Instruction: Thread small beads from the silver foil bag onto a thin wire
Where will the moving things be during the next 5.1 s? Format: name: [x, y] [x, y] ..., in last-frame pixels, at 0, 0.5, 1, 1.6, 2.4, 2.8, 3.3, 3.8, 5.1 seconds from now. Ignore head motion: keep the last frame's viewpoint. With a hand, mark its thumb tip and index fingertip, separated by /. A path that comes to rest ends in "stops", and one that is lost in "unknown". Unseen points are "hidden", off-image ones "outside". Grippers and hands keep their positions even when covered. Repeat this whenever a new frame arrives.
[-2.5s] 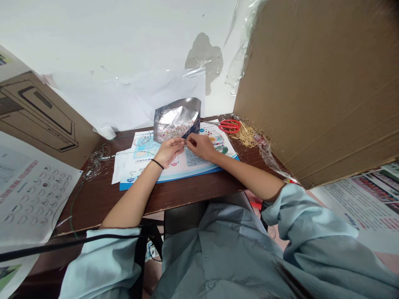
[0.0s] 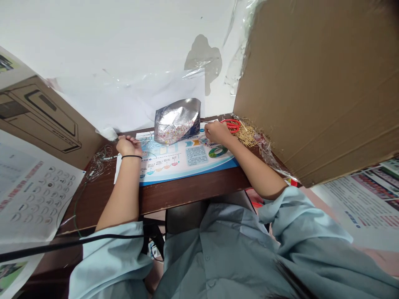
thin wire: [168, 133] [182, 141] [182, 142] [180, 143] [183, 142] stops
left hand: [128, 131]/[129, 135] [183, 140]/[184, 143] [169, 139]/[170, 143] [169, 143]/[169, 145] [184, 143]/[181, 142] [183, 143]/[180, 142] [183, 142]/[183, 140] stops
right hand: [209, 131]/[207, 134] [182, 141]/[182, 140] [187, 143]/[187, 146] [184, 147]/[184, 149] [187, 141]/[185, 142] stops

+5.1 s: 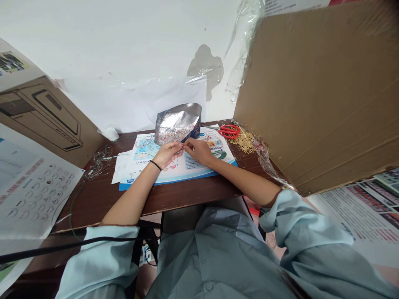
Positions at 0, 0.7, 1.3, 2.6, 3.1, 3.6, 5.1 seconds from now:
thin wire: [184, 145] [184, 146] [176, 143] [167, 139] [168, 138] [181, 145] [180, 149]
small bead: [183, 145] [182, 146] [161, 138] [127, 142] hidden hidden hidden
left hand: [184, 146]/[183, 145] [186, 146]/[183, 149] [162, 132]/[160, 136] [122, 141]/[124, 140] [129, 136]/[130, 136] [183, 145]/[182, 148] [169, 145]/[172, 148]
right hand: [185, 147]/[184, 148] [186, 147]/[183, 147] [191, 143]/[192, 144] [202, 134]/[204, 135] [204, 141]/[207, 144] [182, 150]/[183, 146] [184, 153]/[184, 155]

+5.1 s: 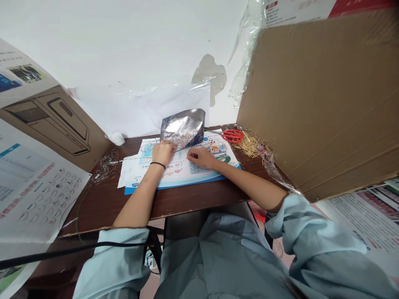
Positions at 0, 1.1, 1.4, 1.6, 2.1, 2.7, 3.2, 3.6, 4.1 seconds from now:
left hand: [173, 149]/[176, 152] [186, 150]/[185, 148] [186, 150]/[187, 148] [186, 149]/[187, 148] stops
right hand: [189, 157]/[188, 160] [191, 147]/[190, 149] [192, 148]/[191, 150] [192, 148]/[191, 150] [191, 148]/[190, 150] stops

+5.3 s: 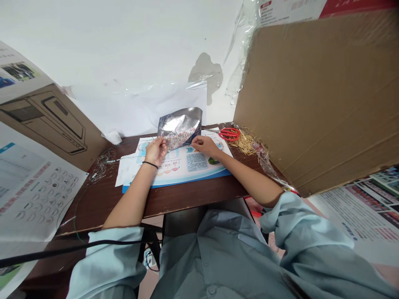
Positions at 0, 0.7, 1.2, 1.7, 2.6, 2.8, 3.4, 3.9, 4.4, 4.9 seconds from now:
thin wire: [178, 143] [169, 137] [167, 139] [175, 138] [187, 146] stops
small bead: [164, 140] [137, 143] hidden hidden hidden hidden hidden hidden hidden hidden
small bead: hidden hidden hidden hidden hidden hidden [174, 143] [185, 146] stops
left hand: [163, 137]/[162, 139] [136, 142]/[138, 143] unknown
right hand: [193, 145]/[194, 147] [201, 134]/[201, 136] [204, 137]/[205, 139] [207, 143]/[204, 143] [189, 149]/[189, 151] stops

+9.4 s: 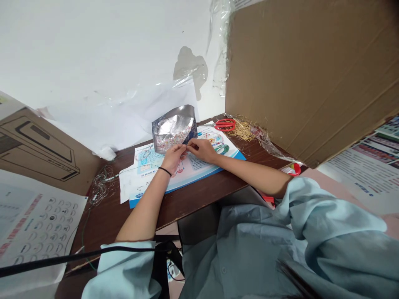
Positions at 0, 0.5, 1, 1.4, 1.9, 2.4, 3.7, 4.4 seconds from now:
thin wire: [187, 146] [186, 146] [184, 145] [178, 139] [175, 135] [172, 139] [189, 143] [189, 145]
small bead: [186, 146] [186, 146] [179, 145] [159, 145] [139, 150] hidden hidden hidden
left hand: [189, 146]/[186, 148] [189, 145]/[186, 149] [182, 143]/[179, 147] [149, 144]/[150, 144] [132, 153]/[135, 150] unknown
right hand: [188, 147]/[188, 149] [188, 148]/[188, 149] [189, 146]/[189, 147] [197, 133]/[198, 136] [212, 122]/[211, 124] [207, 134]/[206, 136] [194, 144]/[194, 147] [193, 144]/[192, 148]

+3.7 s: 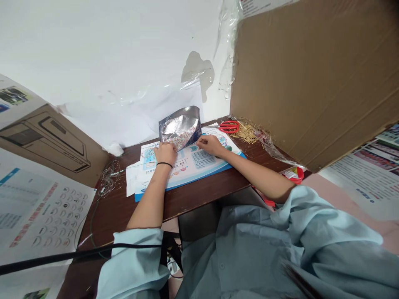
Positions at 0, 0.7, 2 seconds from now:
small bead: hidden [174, 142] [191, 143]
left hand: [173, 149]/[176, 152] [174, 142]/[176, 144] [192, 146]/[190, 143]

